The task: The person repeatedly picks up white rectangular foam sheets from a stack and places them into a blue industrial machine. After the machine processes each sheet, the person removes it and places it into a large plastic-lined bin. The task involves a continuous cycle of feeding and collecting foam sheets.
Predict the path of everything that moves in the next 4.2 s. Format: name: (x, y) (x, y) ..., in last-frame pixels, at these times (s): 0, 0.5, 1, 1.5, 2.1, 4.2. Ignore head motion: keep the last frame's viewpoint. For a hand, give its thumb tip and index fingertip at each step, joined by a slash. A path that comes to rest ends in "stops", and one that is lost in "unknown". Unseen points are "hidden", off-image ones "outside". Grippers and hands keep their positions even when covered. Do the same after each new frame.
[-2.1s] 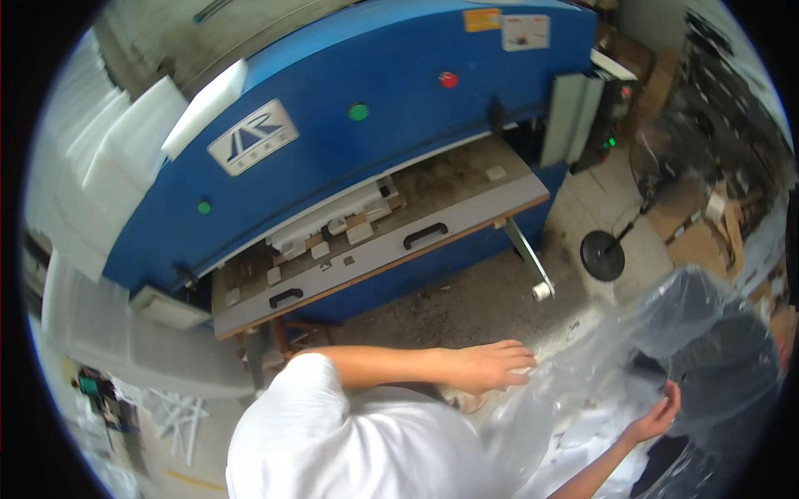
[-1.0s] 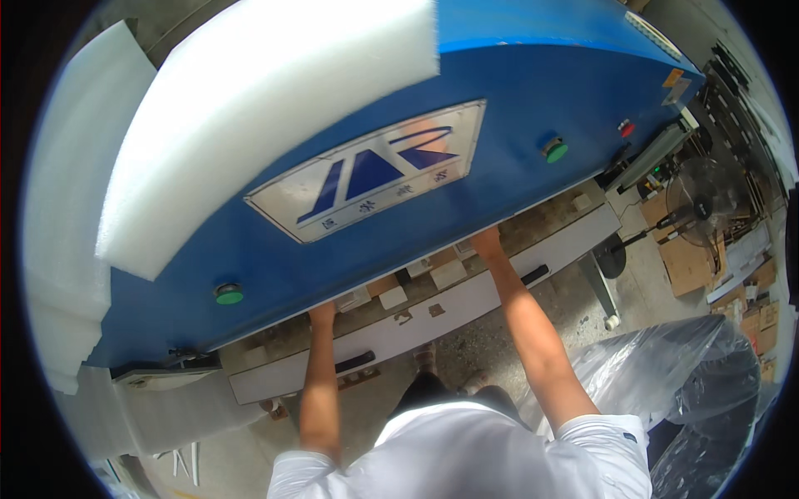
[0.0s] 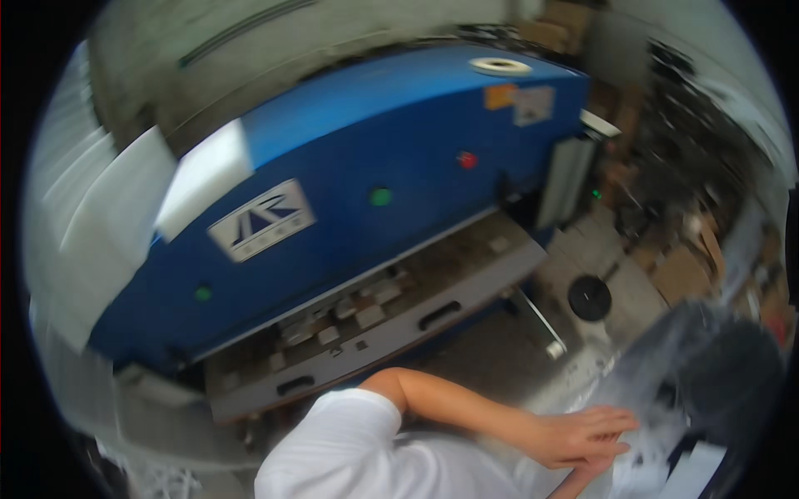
white foam sheet: (204, 178) (199, 173) (367, 356) (340, 319) hidden hidden
left hand: (591, 457)/(628, 435) (195, 225)/(182, 186) (299, 414)/(288, 390) (293, 343)/(287, 337) (305, 322)/(301, 314) (301, 206)/(272, 184)
right hand: (625, 439)/(621, 418) (570, 337)/(558, 329) (515, 335)/(495, 323) (417, 301)/(422, 282) (411, 285)/(408, 273) (533, 396)/(540, 385)

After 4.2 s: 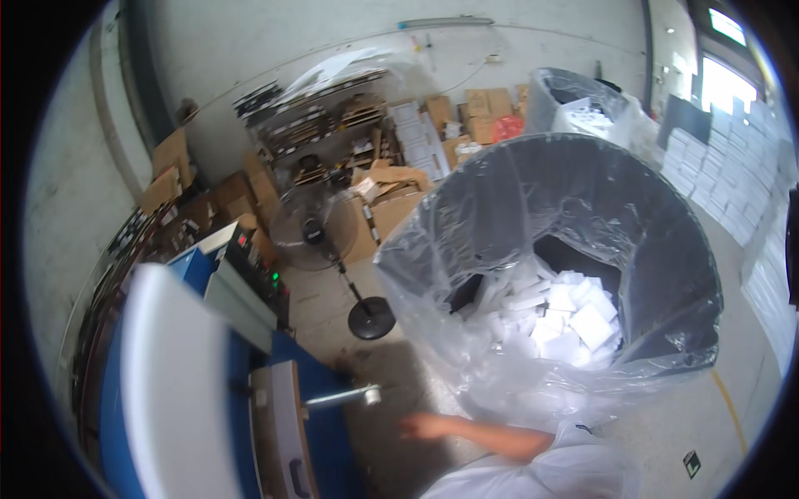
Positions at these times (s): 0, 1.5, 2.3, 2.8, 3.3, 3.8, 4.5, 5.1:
white foam sheet: hidden hidden hidden outside (465, 284) (527, 281) hidden hidden
white foam sheet: (178, 387) (327, 406) (278, 439) (278, 439) (278, 439) (275, 434) outside hidden
left hand: outside outside outside outside (364, 453)/(345, 436) (311, 440)/(287, 430) outside outside
right hand: (404, 438)/(400, 426) (374, 387)/(376, 374) outside/(266, 491) outside (462, 360)/(438, 354) (481, 383)/(467, 386) (337, 456)/(325, 446) (289, 481)/(279, 478)

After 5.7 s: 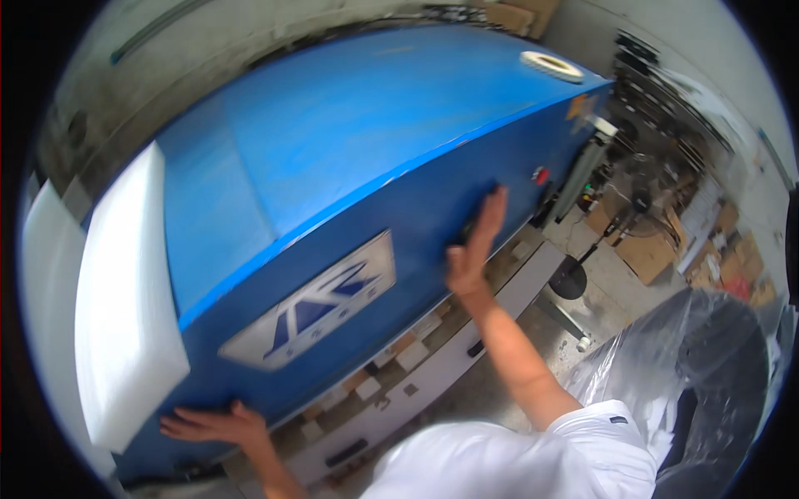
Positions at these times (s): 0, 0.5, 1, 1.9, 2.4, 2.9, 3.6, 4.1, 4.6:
white foam sheet: (127, 299) (127, 299) (188, 237) (535, 370) (577, 281) (558, 288) (518, 270) stops
left hand: (238, 408)/(179, 416) (206, 412)/(152, 426) (208, 382)/(180, 349) (438, 395)/(428, 384) (324, 435)/(298, 430) (339, 435)/(307, 432) (318, 395)/(307, 385) (297, 383)/(291, 376) (558, 406)/(569, 385)
right hand: (458, 251)/(495, 199) (447, 304)/(473, 259) (528, 380)/(532, 360) (613, 351)/(604, 333) (609, 333)/(612, 332) (590, 342)/(595, 337) (444, 324)/(456, 293) (414, 301)/(412, 291) (641, 387)/(637, 373)

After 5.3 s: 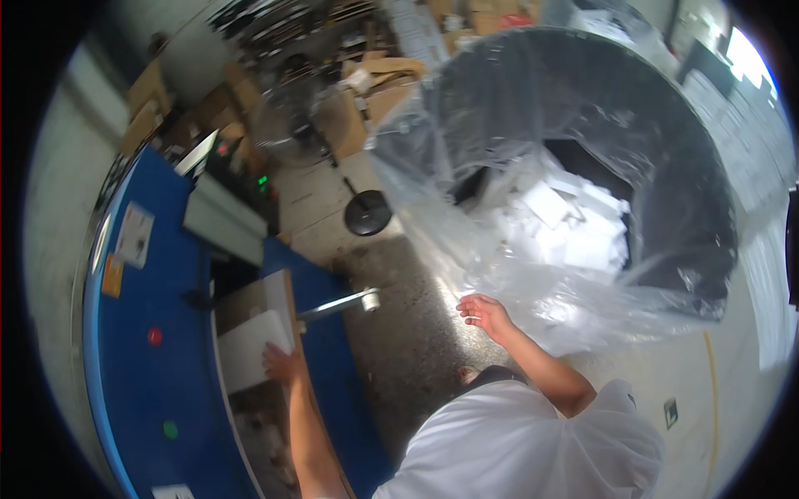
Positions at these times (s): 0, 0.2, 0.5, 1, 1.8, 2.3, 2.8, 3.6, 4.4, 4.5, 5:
white foam sheet: (255, 349) (251, 358) (246, 426) outside hidden hidden hidden hidden hidden hidden hidden
white foam sheet: hidden hidden hidden hidden hidden hidden hidden (183, 419) (321, 369) (316, 328) (310, 329)
left hand: (292, 352)/(265, 344) (298, 359)/(274, 352) (318, 438)/(298, 430) outside outside unknown
right hand: (475, 300)/(464, 301) (418, 295)/(409, 298) (368, 323)/(361, 318) (311, 398)/(294, 387) (271, 413)/(256, 397) (186, 451)/(158, 415) (246, 437)/(225, 408) (357, 339)/(348, 326) (391, 307)/(389, 283) (393, 291)/(395, 271) (365, 290)/(370, 273)

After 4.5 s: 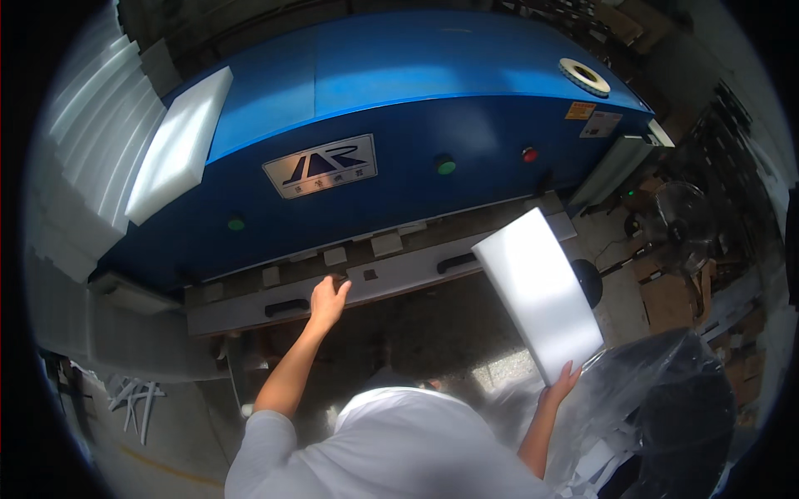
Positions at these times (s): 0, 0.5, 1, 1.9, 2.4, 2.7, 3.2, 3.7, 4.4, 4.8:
white foam sheet: hidden hidden hidden hidden (547, 356) (633, 468) (633, 468) hidden hidden hidden
white foam sheet: (539, 294) (524, 277) (526, 244) (498, 223) (498, 223) (498, 223) (520, 259) (412, 286) hidden hidden
left hand: (348, 284)/(337, 280) (306, 296)/(289, 287) (315, 275)/(291, 267) (316, 239)/(311, 233) (458, 354)/(468, 337) (524, 277)/(526, 247) (473, 285)/(486, 261) (345, 320)/(337, 302) (311, 251)/(307, 244) (307, 282)/(300, 264)
right hand: (569, 361)/(578, 357) (563, 330)/(570, 329) (550, 277)/(554, 280) (439, 209)/(445, 199) (556, 376)/(560, 359) (567, 435)/(570, 416) (544, 415)/(543, 403) (500, 308)/(506, 296) (427, 228)/(429, 217) (451, 215)/(481, 202)

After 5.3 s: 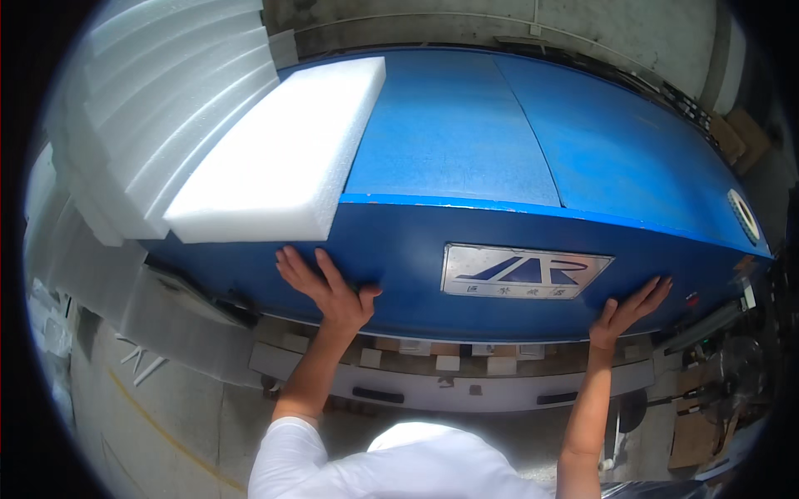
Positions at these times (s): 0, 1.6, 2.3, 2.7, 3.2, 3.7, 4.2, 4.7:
white foam sheet: (281, 156) (611, 475) (632, 413) (622, 399) (617, 367) (617, 367) (617, 367) (612, 359)
left hand: (378, 292)/(316, 251) (580, 421)/(575, 408) (393, 381)/(375, 361) (397, 388)/(378, 367) (410, 345)/(401, 328) (393, 325)/(390, 316) (505, 446)/(507, 441) (588, 381)/(599, 356)
right hand: (615, 299)/(658, 273) outside/(632, 493) (630, 472)/(634, 469) (628, 455)/(632, 452) (561, 387)/(590, 373) (530, 332)/(537, 320) (584, 496)/(592, 486) outside

